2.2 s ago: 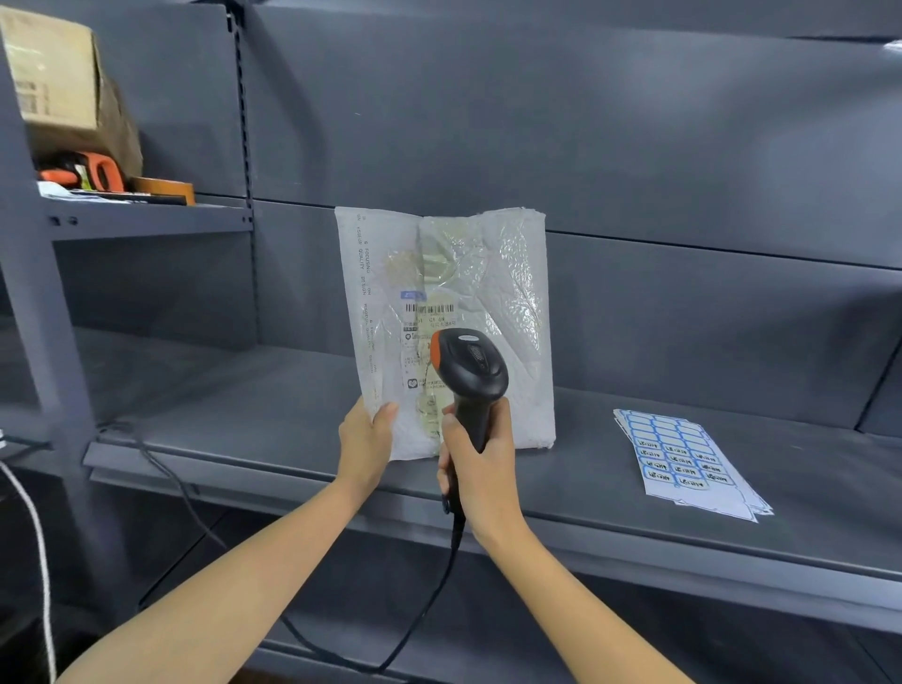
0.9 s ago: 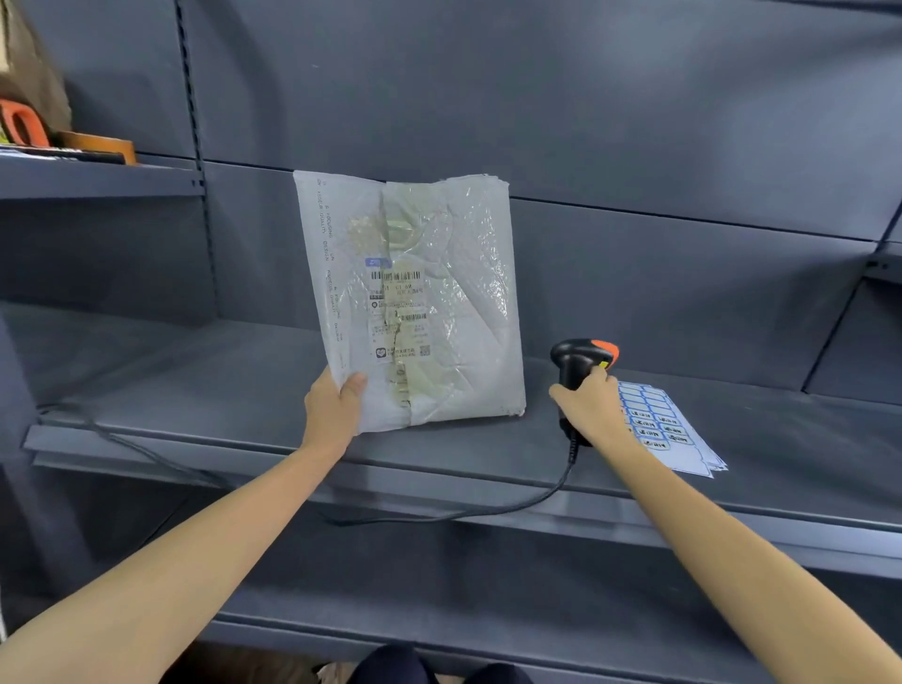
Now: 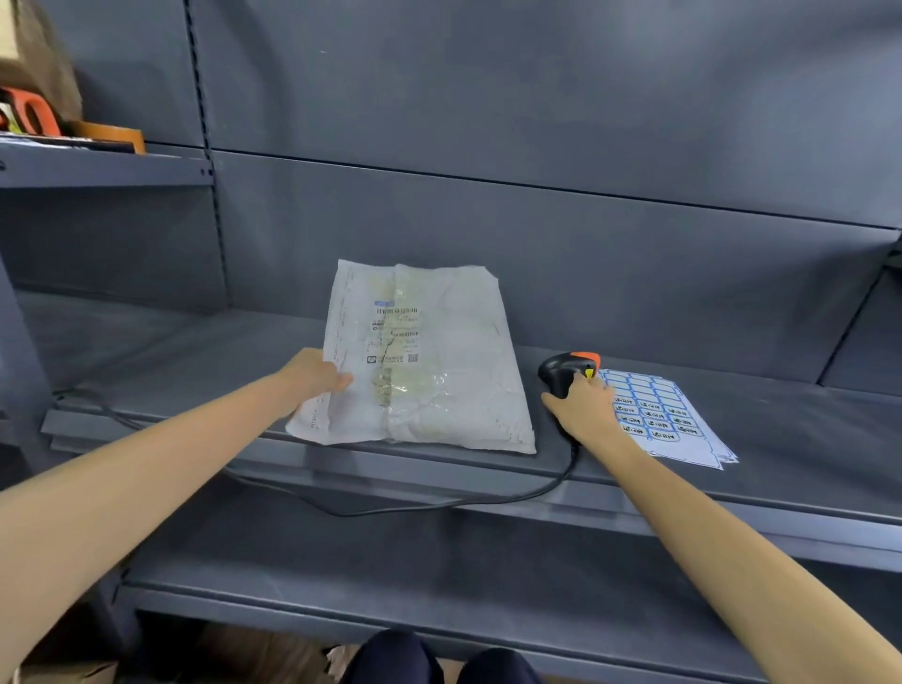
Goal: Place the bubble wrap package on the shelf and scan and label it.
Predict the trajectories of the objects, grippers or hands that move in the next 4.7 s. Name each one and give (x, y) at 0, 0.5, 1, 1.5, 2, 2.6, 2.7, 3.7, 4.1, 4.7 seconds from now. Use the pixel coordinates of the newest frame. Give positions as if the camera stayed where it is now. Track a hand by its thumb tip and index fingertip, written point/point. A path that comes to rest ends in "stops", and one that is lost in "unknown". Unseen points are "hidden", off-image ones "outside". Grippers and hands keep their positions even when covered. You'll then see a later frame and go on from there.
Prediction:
white bubble wrap package: (416, 354) (422, 382) (442, 381) (429, 384) stops
sheet of blue-bordered labels: (660, 417) (660, 417) (660, 417) (674, 421) (635, 362) (524, 354) (519, 352) (353, 316) (349, 325) (389, 324)
small blue-bordered sticker: hidden hidden hidden hidden (624, 376) (530, 360) (526, 360) (468, 359) (455, 376) (458, 374)
left hand: (347, 376)/(344, 371) (348, 389)/(331, 380) (387, 383)/(363, 373) (455, 353)/(442, 319) (581, 348)/(572, 357) (512, 341)/(501, 324) (507, 342)/(496, 323) (348, 320)/(329, 292) (342, 326)/(321, 297) (382, 327)/(364, 296)
right hand: (546, 395)/(577, 381) (599, 379)/(604, 396) (633, 427)/(692, 434) (675, 437)/(697, 439) (631, 339)/(624, 332) (541, 357)/(548, 335) (528, 363)/(534, 341) (469, 353)/(475, 355) (456, 373)/(466, 363) (480, 366)/(456, 364)

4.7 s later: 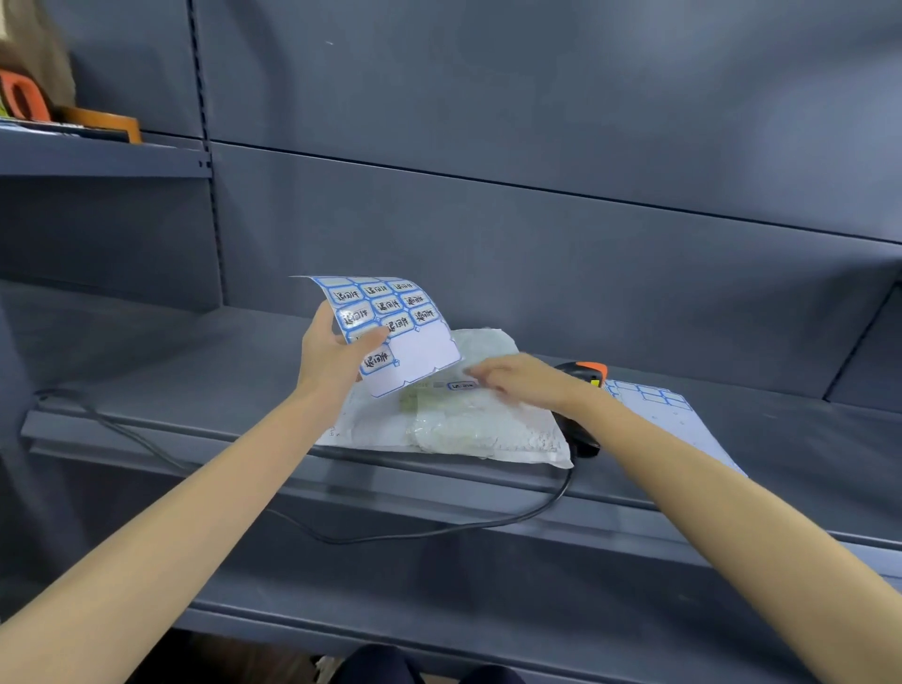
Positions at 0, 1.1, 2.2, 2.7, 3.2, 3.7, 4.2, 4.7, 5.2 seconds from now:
white bubble wrap package: (444, 402) (447, 393) (472, 321) (823, 414) outside outside outside outside outside
sheet of blue-bordered labels: (392, 329) (657, 427) stops
small blue-bordered sticker: (462, 384) (461, 380) (490, 331) (837, 432) outside outside outside outside outside
left hand: (385, 333)/(367, 300) (401, 386)/(352, 383) (384, 321)/(375, 300) (662, 376)/(659, 355) (843, 568)/(844, 540) outside outside outside outside
right hand: (485, 376)/(460, 372) (734, 436)/(742, 439) (660, 344)/(673, 314) outside outside outside outside outside outside

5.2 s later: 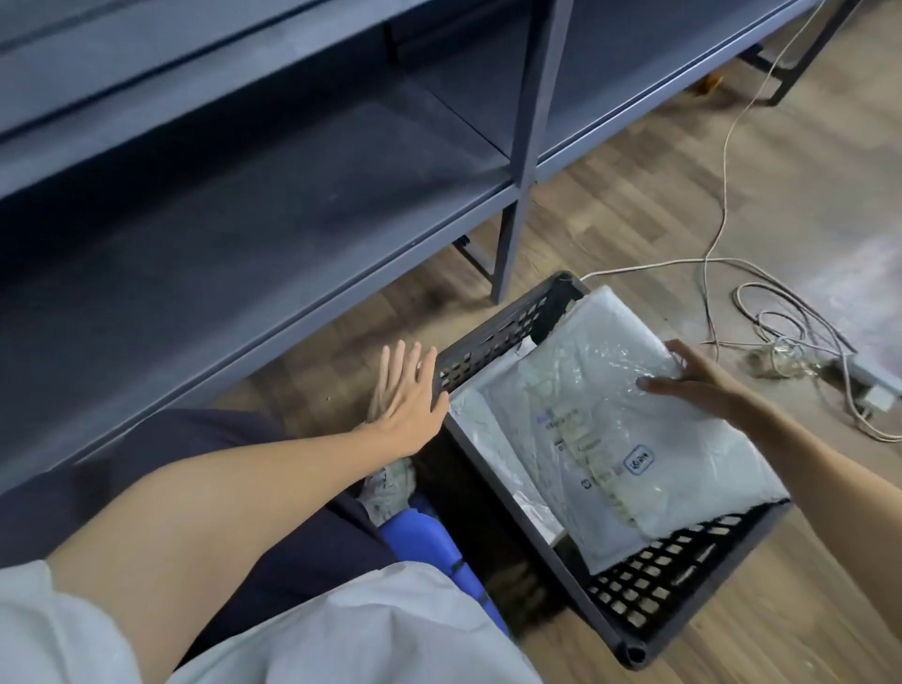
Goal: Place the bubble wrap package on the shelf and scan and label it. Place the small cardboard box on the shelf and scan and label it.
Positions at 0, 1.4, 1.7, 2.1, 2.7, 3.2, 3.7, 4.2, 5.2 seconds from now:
white bubble wrap package: (620, 430) (544, 436) (544, 436) hidden hidden hidden hidden hidden hidden
small blue-bordered sticker: (638, 460) (577, 437) hidden hidden hidden hidden hidden hidden hidden
left hand: (445, 384)/(427, 338) (393, 342)/(379, 305) (263, 341)/(239, 303) (14, 425)/outside outside outside outside outside outside
right hand: (642, 389)/(652, 365) (540, 325)/(551, 301) (404, 278)/(420, 235) (122, 340)/(123, 285) outside outside outside outside outside

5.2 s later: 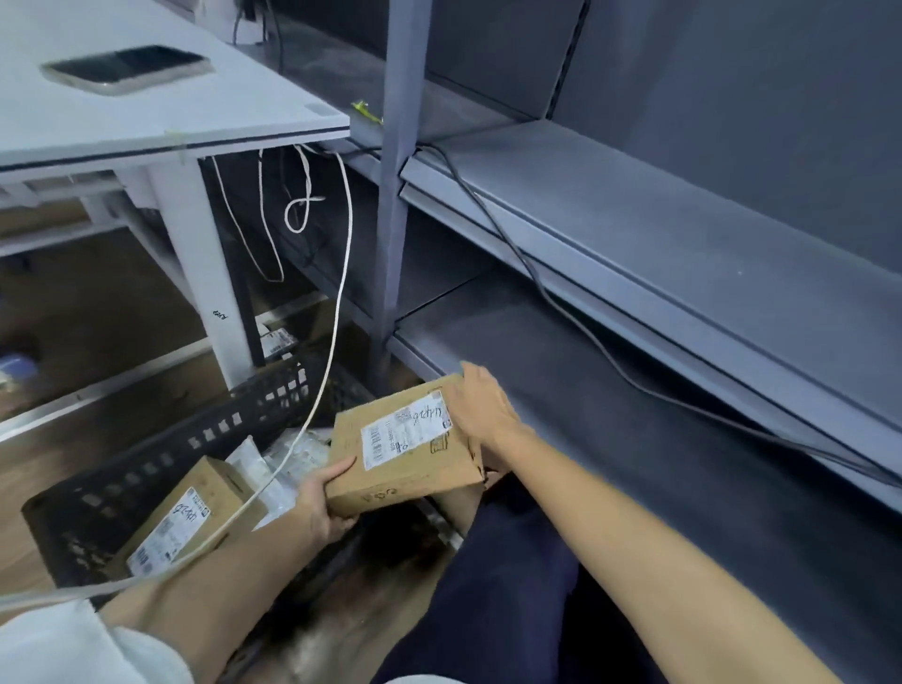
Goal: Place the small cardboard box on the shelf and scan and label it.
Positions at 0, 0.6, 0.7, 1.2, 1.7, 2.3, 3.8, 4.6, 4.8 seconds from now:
small cardboard box: (406, 446) (508, 341) (567, 291) (827, 185) outside outside outside outside hidden
left hand: (359, 459)/(360, 464) (419, 325)/(437, 291) (464, 276)/(483, 238) (656, 174)/(677, 122) outside outside outside outside outside
right hand: (449, 378)/(464, 365) (575, 220)/(550, 262) (650, 174)/(619, 227) outside outside outside outside outside outside

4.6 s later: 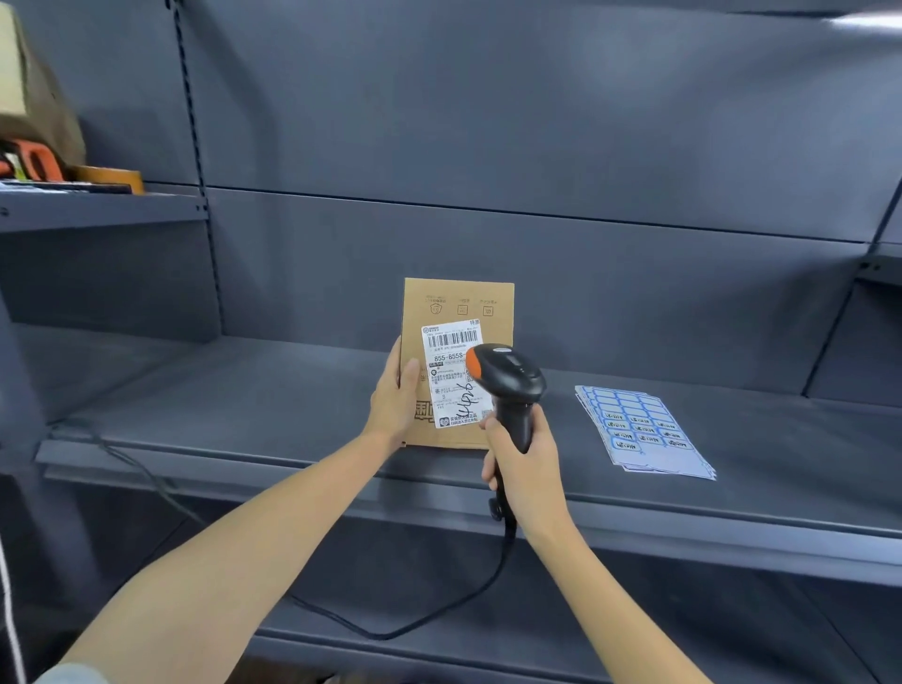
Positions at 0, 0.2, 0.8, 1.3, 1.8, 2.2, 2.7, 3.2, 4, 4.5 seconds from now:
black and orange barcode scanner: (509, 402) (504, 400) (555, 381) (538, 390) (543, 409) stops
sheet of blue-bordered labels: (644, 430) (644, 430) (644, 430) (644, 430) (644, 430) (644, 430) (653, 427) (669, 385) (498, 388) (488, 392)
small cardboard box: (455, 362) (451, 361) (447, 357) (446, 362) (444, 402) (435, 422) stops
small blue-bordered sticker: hidden hidden hidden hidden hidden (638, 450) (644, 448) (671, 429) (494, 399) (484, 401)
left hand: (414, 358)/(412, 332) (414, 357)/(418, 331) (411, 355)/(411, 332) (408, 354)/(409, 347) (395, 386)/(382, 396) (398, 382)/(381, 392) (364, 368)/(373, 366) (431, 344)/(432, 341) (471, 383)/(476, 375) (466, 379)/(471, 372)
right hand: (487, 418)/(491, 420) (486, 420)/(490, 420) (538, 390)/(553, 393) (529, 417)/(555, 400) (620, 406)/(629, 402) (684, 455)/(702, 459) (710, 434)/(710, 441) (706, 365)/(699, 355) (532, 359)/(529, 334) (493, 396)/(488, 387)

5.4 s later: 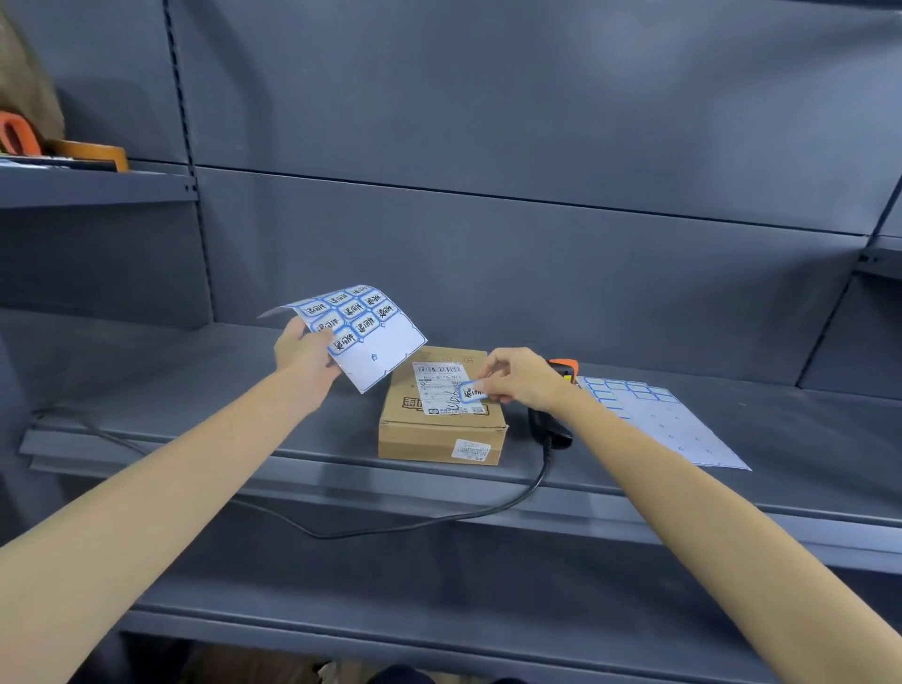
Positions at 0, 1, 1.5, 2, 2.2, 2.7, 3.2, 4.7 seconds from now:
sheet of blue-bordered labels: (359, 330) (389, 323) (559, 345) (660, 422) (659, 424) (684, 452) stops
small cardboard box: (443, 403) (443, 403) (443, 403) (443, 403) (461, 404) (473, 396) (681, 385) outside
small blue-bordered sticker: (472, 391) (468, 398) (468, 398) (468, 398) (469, 399) (477, 392) (655, 378) outside
left hand: (332, 339)/(332, 315) (360, 324)/(358, 299) (520, 326)/(523, 309) (429, 378)/(401, 378) (432, 384)/(399, 388) (440, 367)/(399, 378) (606, 353)/(577, 366) outside
right hand: (474, 386)/(483, 382) (499, 345)/(486, 364) (600, 317)/(590, 317) (706, 425)/(713, 435) (692, 431)/(713, 436) (657, 403)/(675, 386) (817, 446)/(842, 406) outside

